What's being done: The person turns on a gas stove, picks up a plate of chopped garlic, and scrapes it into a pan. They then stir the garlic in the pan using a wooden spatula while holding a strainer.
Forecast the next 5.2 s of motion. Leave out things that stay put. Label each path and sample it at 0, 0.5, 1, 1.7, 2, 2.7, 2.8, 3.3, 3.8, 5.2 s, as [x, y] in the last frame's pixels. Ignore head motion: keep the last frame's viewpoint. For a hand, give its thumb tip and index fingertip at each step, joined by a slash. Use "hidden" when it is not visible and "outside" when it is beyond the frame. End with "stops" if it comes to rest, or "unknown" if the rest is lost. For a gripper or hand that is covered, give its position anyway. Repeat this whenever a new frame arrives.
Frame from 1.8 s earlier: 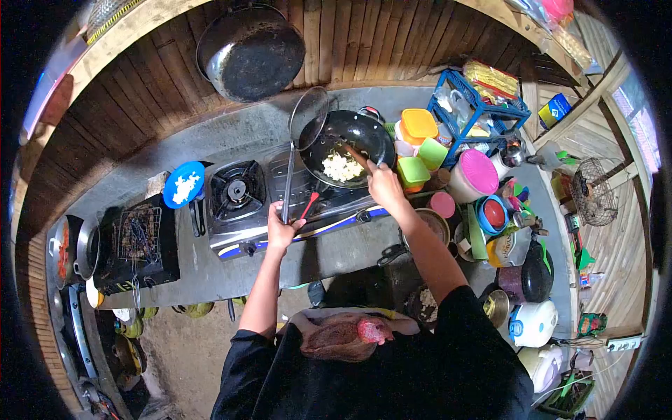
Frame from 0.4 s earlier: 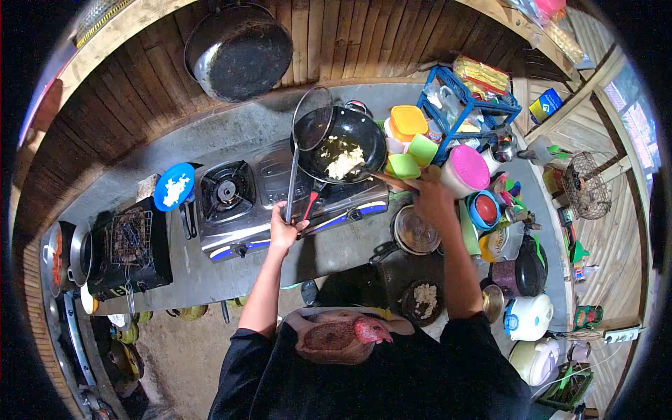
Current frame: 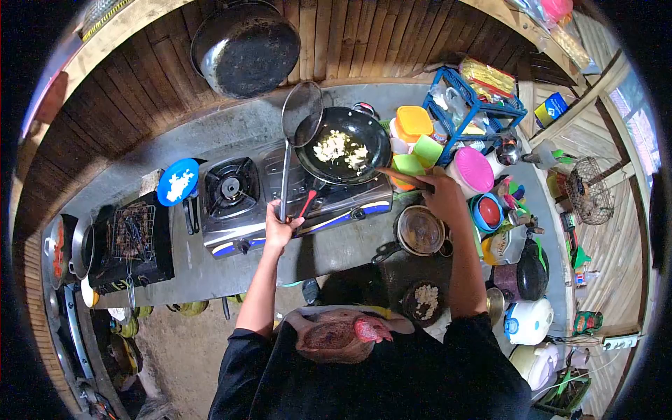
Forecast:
wooden-handled spatula: [398, 175] [387, 171] [385, 169] [379, 168] [370, 164] [361, 168] [373, 164] [373, 164] [371, 146] [395, 176]
right hand: [430, 190]/[425, 177] [413, 189]/[404, 175] [410, 187]/[403, 174] [397, 184]/[398, 176] [387, 177]/[388, 172] [380, 181]/[380, 176] [388, 180]/[389, 175] [393, 185]/[387, 168] [383, 168]/[383, 152] [420, 189]/[417, 176]

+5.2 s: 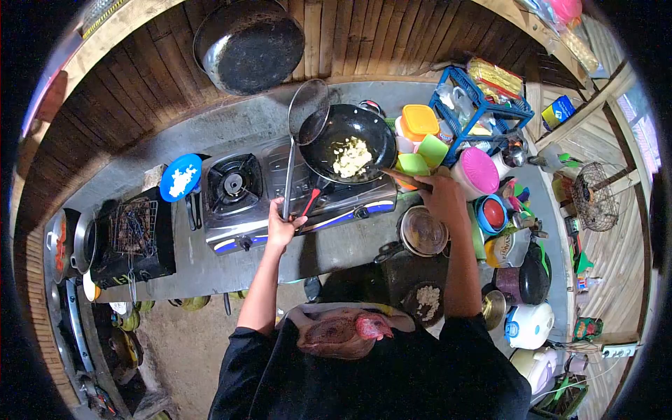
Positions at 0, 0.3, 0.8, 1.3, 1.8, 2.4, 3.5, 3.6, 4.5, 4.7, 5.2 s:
wooden-handled spatula: [399, 176] [386, 167] [374, 171] [390, 175] [386, 159] [391, 169] [385, 157] [396, 149] [380, 166] [382, 158] [365, 156]
right hand: [424, 191]/[422, 177] [403, 183]/[404, 171] [394, 189]/[392, 176] [412, 190]/[411, 177] [403, 183]/[404, 168] [413, 189]/[413, 176] [406, 171]/[406, 168] [409, 167]/[409, 163] [398, 184]/[394, 179] [404, 174]/[399, 172] [382, 168]/[383, 164]

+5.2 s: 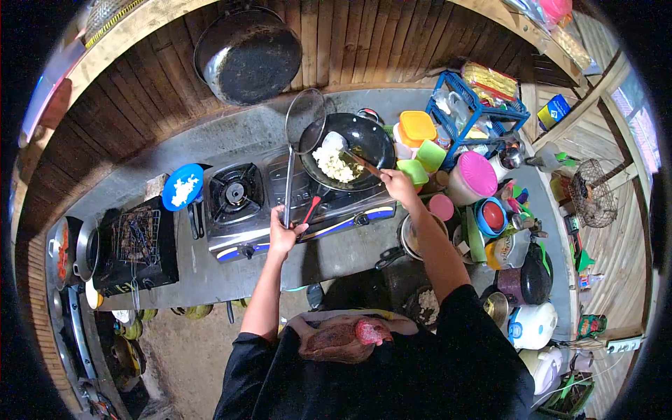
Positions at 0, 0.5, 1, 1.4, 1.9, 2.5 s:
wooden-handled spatula: [363, 163] [386, 176] [379, 163] [381, 169] [360, 163] [373, 155]
right hand: [381, 174]/[382, 171] [410, 190]/[405, 177] [395, 183]/[394, 168] [399, 182]/[394, 169] [385, 183]/[377, 169] [387, 171]/[383, 156]

